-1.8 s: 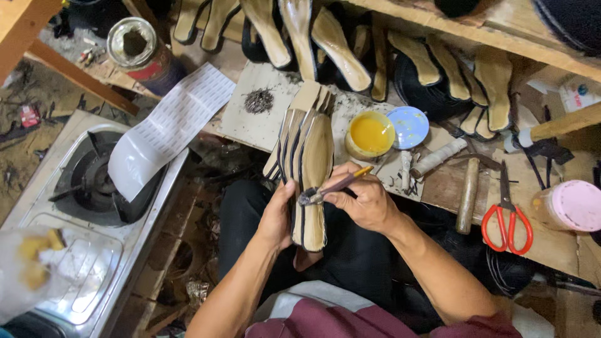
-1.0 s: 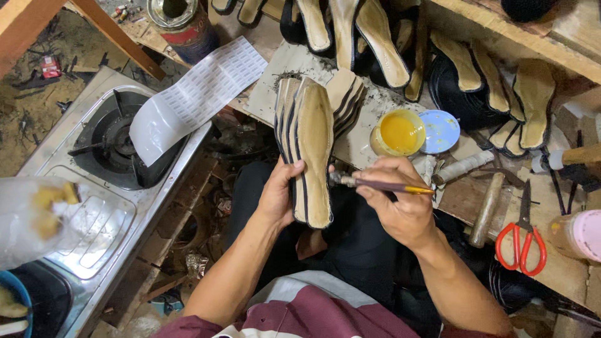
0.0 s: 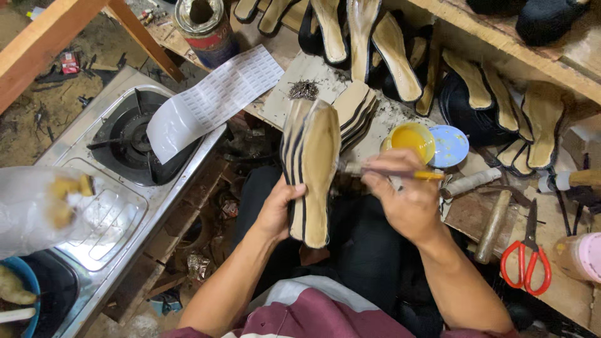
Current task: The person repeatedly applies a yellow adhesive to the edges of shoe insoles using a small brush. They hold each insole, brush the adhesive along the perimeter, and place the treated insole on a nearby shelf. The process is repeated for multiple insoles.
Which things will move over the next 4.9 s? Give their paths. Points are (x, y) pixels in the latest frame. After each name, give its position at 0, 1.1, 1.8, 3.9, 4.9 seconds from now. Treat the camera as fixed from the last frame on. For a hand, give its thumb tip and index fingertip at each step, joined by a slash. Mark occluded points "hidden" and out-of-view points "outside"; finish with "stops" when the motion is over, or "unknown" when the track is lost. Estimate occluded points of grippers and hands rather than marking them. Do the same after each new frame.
small brush with brown and yellow handle: (393, 172) (357, 187) (283, 229) outside (363, 227)
tan insole with black edging: (319, 171) (313, 208) (229, 183) hidden hidden
tan insole with black edging: (300, 169) (292, 202) (202, 183) (144, 232) (208, 290)
tan insole with black edging: (290, 165) (283, 197) (185, 182) (129, 227) (187, 280)
tan insole with black edging: (285, 161) (277, 192) (171, 175) (123, 221) (179, 269)
left hand: (305, 189)/(318, 165) (292, 228)/(301, 195) (212, 206)/(216, 171) (128, 240)/(158, 215) (200, 318)/(212, 277)
right hand: (362, 176)/(364, 165) (333, 188)/(334, 178) (279, 252)/(279, 214) outside (350, 233)/(356, 228)

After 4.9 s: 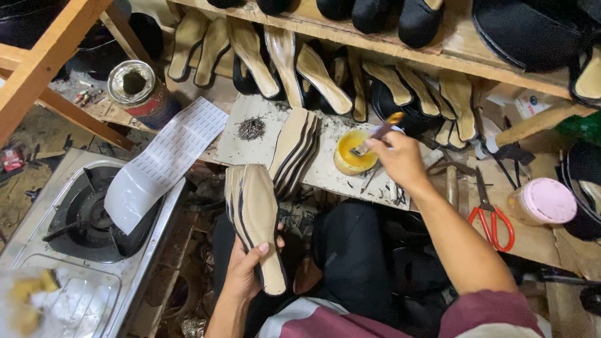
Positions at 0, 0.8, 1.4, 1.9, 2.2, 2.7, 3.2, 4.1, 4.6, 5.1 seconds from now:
small brush with brown and yellow handle: (377, 134) (361, 156) (327, 232) (325, 280) (390, 171) (395, 173) (391, 188) (374, 206) (327, 266) (334, 270)
tan insole with black edging: (263, 225) (314, 229) (306, 219) (285, 210) (261, 216) (276, 238) (298, 249) (312, 248) (297, 229) (286, 222)
tan insole with black edging: (242, 221) (296, 222) (288, 215) (267, 210) (240, 217) (256, 233) (280, 244) (294, 241) (278, 227) (268, 221)
tan insole with black edging: (232, 213) (288, 216) (280, 211) (259, 207) (230, 214) (248, 228) (273, 238) (287, 236) (269, 223) (258, 218)
left hand: (265, 246)/(262, 218) (306, 243)/(313, 219) (283, 225)/(306, 213) (273, 221)/(282, 204) (252, 235)/(259, 212) (264, 253)/(272, 231) (281, 261)/(295, 241) (297, 259)/(308, 232) (282, 241)/(291, 221) (276, 233)/(285, 214)
right hand: (369, 142)/(372, 140) (341, 168)/(345, 160) (321, 250)/(320, 238) (328, 283)/(321, 274) (372, 182)/(376, 174) (381, 181)/(383, 175) (374, 205)/(373, 197) (351, 217)/(351, 209) (319, 284)/(318, 272) (326, 277)/(321, 267)

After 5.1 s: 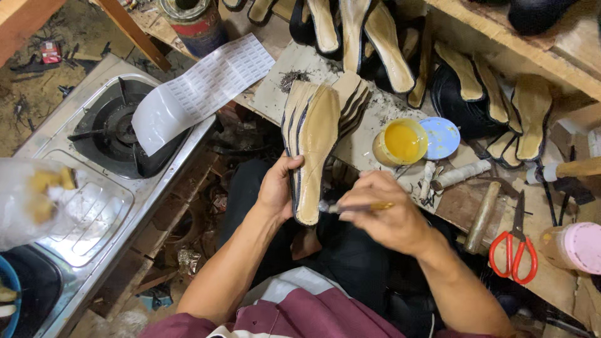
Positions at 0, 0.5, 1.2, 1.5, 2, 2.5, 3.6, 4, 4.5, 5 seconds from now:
small brush with brown and yellow handle: (357, 207) (341, 229) (386, 203) (351, 190) (330, 172) outside (320, 83) (381, 166) (403, 179) (340, 199)
tan insole with black edging: (315, 153) (314, 141) (286, 129) (281, 124) (251, 122) outside outside hidden hidden hidden
tan insole with black edging: (296, 146) (295, 135) (262, 127) (256, 126) (231, 133) (184, 179) (180, 197) (225, 224) (249, 234) (276, 249)
tan insole with black edging: (286, 139) (286, 130) (249, 121) (239, 123) (209, 130) (161, 179) (156, 191) (204, 208) (232, 221) (262, 235)
left hand: (302, 159)/(315, 145) (300, 144)/(310, 133) (273, 142)/(278, 117) (271, 144)/(266, 113) (222, 144)/(233, 119) (172, 191)/(192, 164) (168, 209)/(190, 186) (225, 236)/(238, 211) (242, 242)/(259, 224) (268, 263)/(279, 224)
right hand: (345, 213)/(344, 200) (330, 226)/(329, 216) (360, 204)/(364, 190) (335, 196)/(341, 170) (312, 185)/(316, 149) outside (290, 92)/(294, 66) (364, 173)/(373, 170) (385, 189)/(387, 187) (314, 205)/(323, 197)

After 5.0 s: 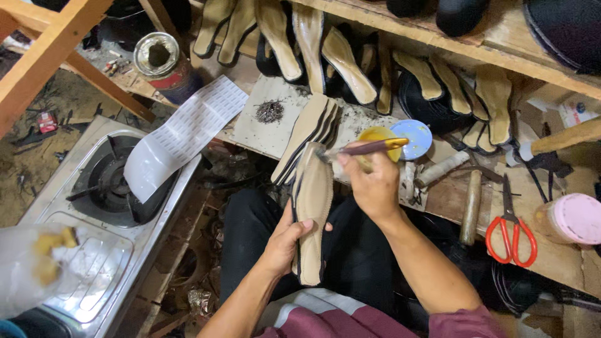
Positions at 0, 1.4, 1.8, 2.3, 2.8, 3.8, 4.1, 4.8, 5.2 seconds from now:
small brush with brown and yellow handle: (364, 148) (398, 145) (405, 156) (362, 177) (338, 202) (412, 145) (376, 170) (332, 216) (323, 242)
tan insole with black edging: (313, 212) (298, 209) (305, 212) (310, 216) (305, 208) (284, 197) (299, 190) (291, 185) (284, 178)
tan insole with black edging: (298, 202) (282, 202) (287, 210) (293, 210) (289, 203) (268, 187) (283, 182) (278, 180) (269, 173)
left hand: (309, 222)/(311, 192) (284, 210)/(295, 188) (290, 210)/(307, 194) (297, 211)/(316, 191) (291, 207)/(305, 184) (273, 203)/(288, 183) (290, 204)/(299, 177) (282, 196)/(288, 173) (273, 192)/(280, 169)
right hand: (343, 159)/(349, 150) (388, 151)/(390, 148) (389, 169)/(384, 162) (350, 188)/(349, 180) (329, 214)/(327, 205) (398, 155)/(403, 151) (366, 180)/(363, 172) (316, 226)/(317, 215) (314, 245)/(312, 235)

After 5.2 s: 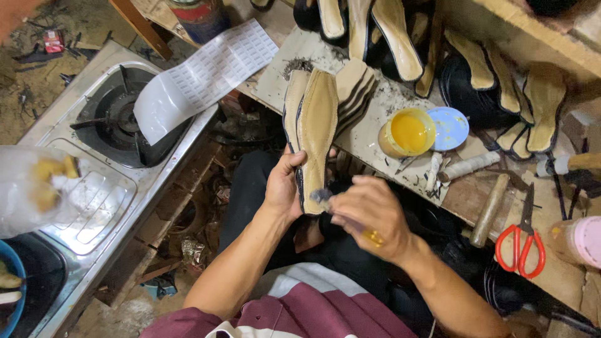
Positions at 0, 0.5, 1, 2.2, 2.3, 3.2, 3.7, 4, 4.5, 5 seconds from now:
small brush with brown and yellow handle: (347, 218) (374, 182) (335, 155) outside outside (414, 118) (416, 138) (422, 148) (360, 155) (302, 202)
tan insole with black edging: (316, 139) (281, 122) (248, 115) outside outside outside hidden hidden hidden hidden
tan insole with black edging: (295, 131) (260, 127) (237, 128) (210, 167) (214, 168) (236, 182) (257, 207) (268, 206) (287, 217) (277, 200)
left hand: (297, 154)/(307, 130) (279, 147)/(272, 111) (235, 139)/(241, 109) (201, 177)/(216, 146) (205, 176)/(218, 147) (230, 185)/(243, 149) (249, 205)/(261, 165) (260, 209)/(272, 163) (280, 221)/(295, 172) (239, 174)/(286, 163)
right hand: (336, 219)/(338, 207) (361, 185)/(365, 166) (319, 182)/(333, 138) outside outside (400, 122)/(401, 112) (407, 143)/(409, 137) (407, 153)/(403, 153) (335, 159)/(344, 150) (286, 218)/(288, 208)

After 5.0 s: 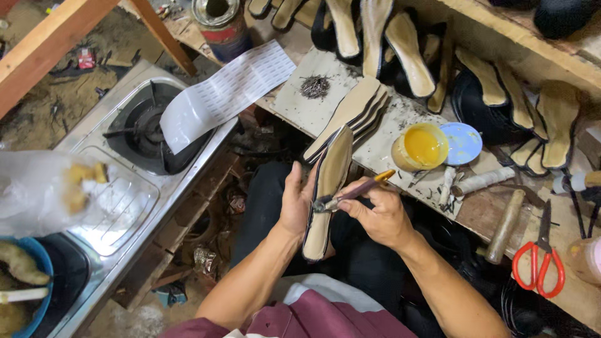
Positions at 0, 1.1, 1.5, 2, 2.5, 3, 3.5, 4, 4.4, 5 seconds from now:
small brush with brown and yellow handle: (355, 191) (452, 147) (426, 165) (371, 197) (420, 163) (430, 159) (455, 151) (391, 184) (367, 205) (356, 194)
tan insole with black edging: (327, 191) (307, 198) (327, 207) (328, 203) (329, 208) (312, 191) (328, 199) (331, 189) (321, 165) (318, 163)
left hand: (295, 166)/(334, 158) (295, 187)/(314, 163) (313, 193)/(335, 172) (315, 188)/(337, 165) (317, 195)/(342, 172) (293, 171)/(310, 156) (291, 179)/(318, 165) (316, 184)/(328, 156) (308, 163)/(316, 135) (295, 161)/(306, 134)
right hand: (340, 204)/(342, 196) (434, 153)/(440, 148) (405, 170)/(408, 162) (358, 209)/(361, 198) (396, 166)/(401, 160) (401, 168)/(405, 162) (438, 154)/(442, 151) (382, 191)/(381, 184) (344, 210)/(346, 202) (332, 201)/(337, 192)

